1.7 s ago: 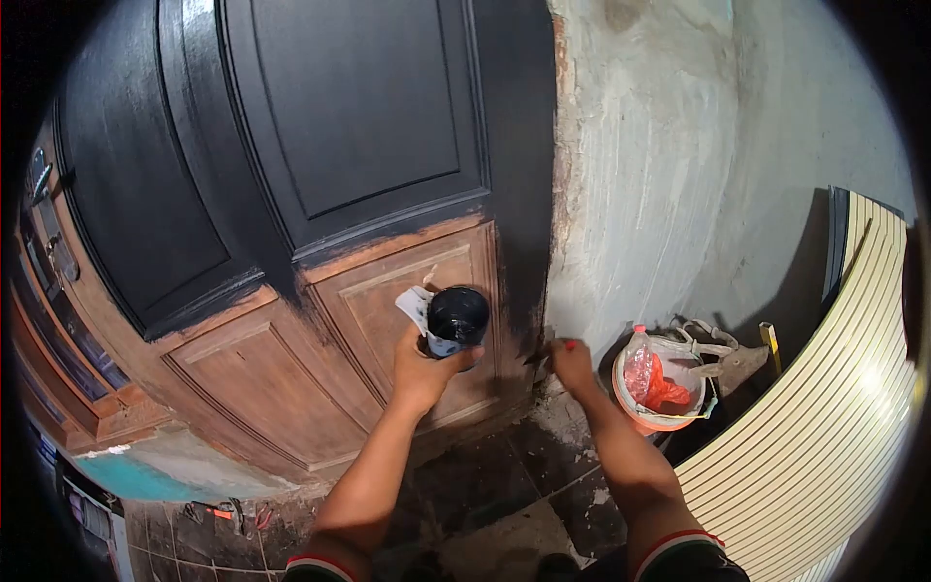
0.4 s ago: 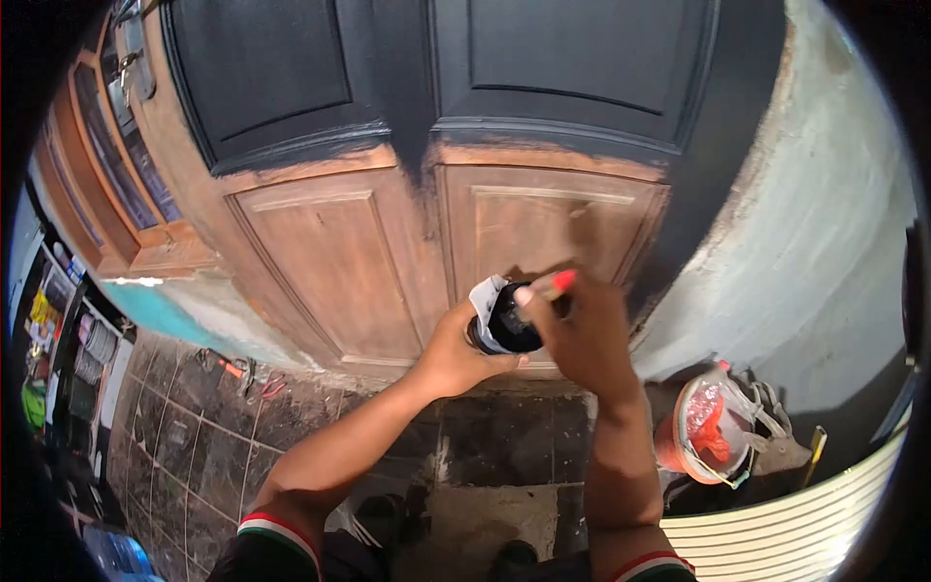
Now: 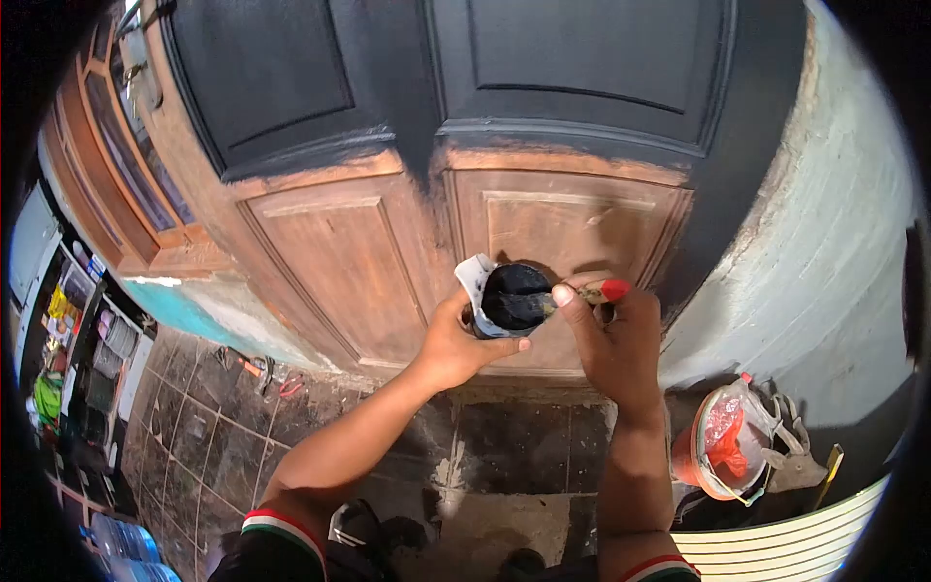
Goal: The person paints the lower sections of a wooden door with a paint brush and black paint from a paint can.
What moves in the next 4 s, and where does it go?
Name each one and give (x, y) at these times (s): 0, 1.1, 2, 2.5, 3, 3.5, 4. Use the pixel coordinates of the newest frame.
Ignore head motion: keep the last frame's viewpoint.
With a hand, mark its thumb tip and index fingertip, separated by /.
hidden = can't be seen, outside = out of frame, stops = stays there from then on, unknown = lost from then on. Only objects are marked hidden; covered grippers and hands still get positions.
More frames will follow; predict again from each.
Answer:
small can of black paint: (512, 301) (512, 324) (489, 314) (489, 322) (486, 345) (493, 356) (509, 361)
paint brush with red-tipped handle: (570, 295) (557, 342) (566, 327) (528, 209) (685, 227) (725, 244) (588, 256)
left hand: (525, 346)/(507, 287) (511, 367)/(517, 312) (489, 357)/(492, 303) (489, 367)/(493, 312) (482, 387)/(491, 334) (488, 397)/(497, 349) (504, 401)/(512, 358)
right hand: (555, 297)/(561, 296) (555, 352)/(558, 342) (559, 334)/(562, 322) (533, 226)/(551, 214) (667, 227)/(680, 220) (727, 243)/(730, 235) (577, 246)/(591, 223)

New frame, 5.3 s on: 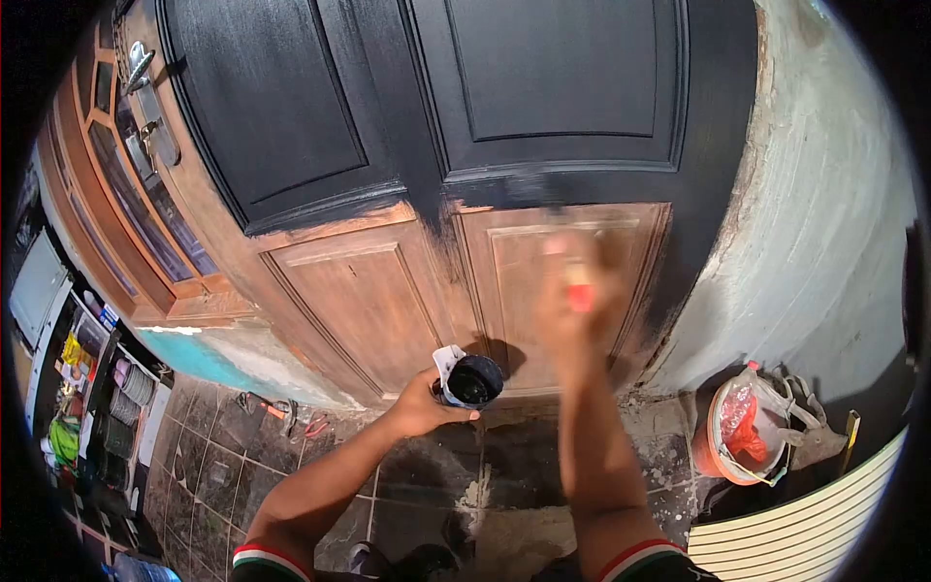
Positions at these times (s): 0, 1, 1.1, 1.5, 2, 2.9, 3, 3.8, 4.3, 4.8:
small can of black paint: (471, 383) (486, 390) (481, 389) (413, 395) (391, 392) (371, 385) (368, 381) (366, 369) (376, 364) (377, 364)
paint brush with red-tipped handle: (569, 255) (334, 279) (296, 277) (365, 264) (326, 264) (399, 261) (358, 257) (356, 285) (399, 280) (415, 282)
left hand: (478, 416)/(474, 377) (464, 427)/(472, 387) (462, 423)/(470, 389) (404, 421)/(415, 384) (381, 417)/(392, 384) (363, 413)/(375, 379) (361, 409)/(371, 372) (364, 400)/(373, 364) (376, 399)/(383, 359) (376, 399)/(383, 360)
right hand: (557, 251)/(561, 238) (330, 287)/(331, 270) (296, 290)/(299, 275) (359, 268)/(370, 260) (318, 258)/(333, 247) (391, 261)/(404, 248) (352, 262)/(361, 253) (354, 290)/(349, 277) (391, 277)/(405, 272) (406, 282)/(410, 281)

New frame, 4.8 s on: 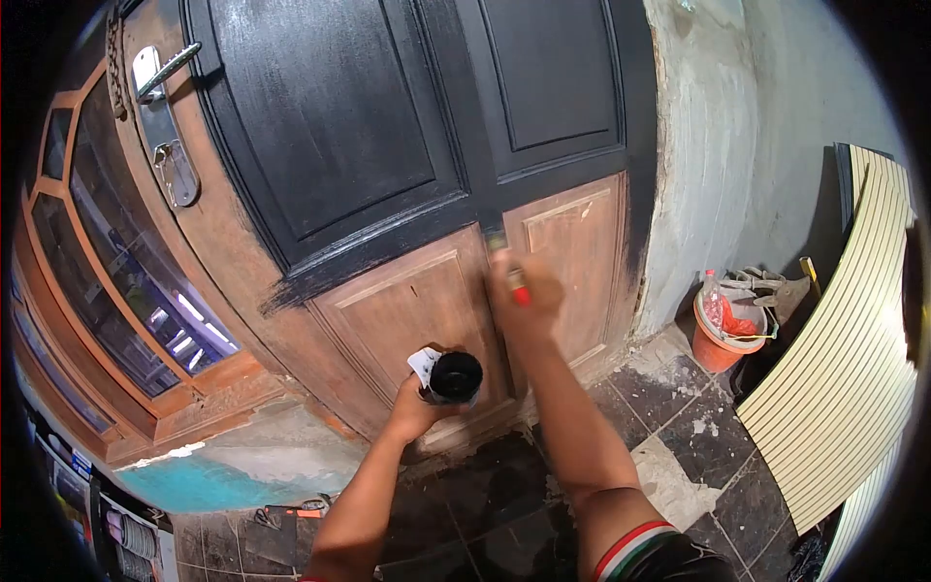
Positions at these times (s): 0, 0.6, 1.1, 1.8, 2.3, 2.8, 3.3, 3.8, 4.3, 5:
small can of black paint: (452, 378) (455, 376) (453, 375) (442, 375) (435, 376) (442, 378) (411, 389) (423, 384) (413, 403) (445, 386)
paint brush with red-tipped handle: (505, 262) (454, 286) (510, 261) (548, 239) (470, 260) (305, 348) (464, 257) (372, 286) (345, 335) (383, 309)
left hand: (466, 410)/(455, 373) (471, 405)/(460, 369) (466, 405)/(453, 368) (453, 406)/(442, 368) (449, 406)/(435, 363) (432, 391)/(426, 366) (420, 419)/(410, 380) (431, 416)/(418, 375) (437, 421)/(429, 381) (466, 407)/(451, 366)
right hand: (497, 265)/(500, 263) (460, 284)/(466, 284) (505, 259)/(510, 259) (531, 239)/(535, 232) (465, 259)/(467, 256) (299, 357)/(300, 342) (457, 260)/(468, 245) (354, 281)/(367, 274) (346, 333)/(344, 318) (387, 307)/(386, 292)

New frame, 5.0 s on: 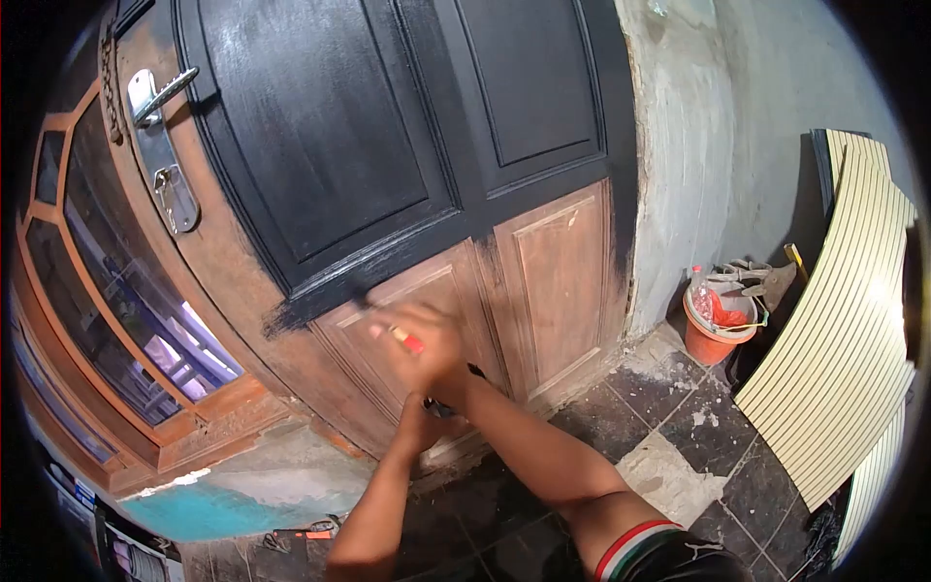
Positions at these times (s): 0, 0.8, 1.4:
paint brush with red-tipped handle: (387, 324) (404, 292) (494, 241)
right hand: (391, 322)/(389, 308) (401, 301)/(399, 291) (491, 243)/(493, 233)

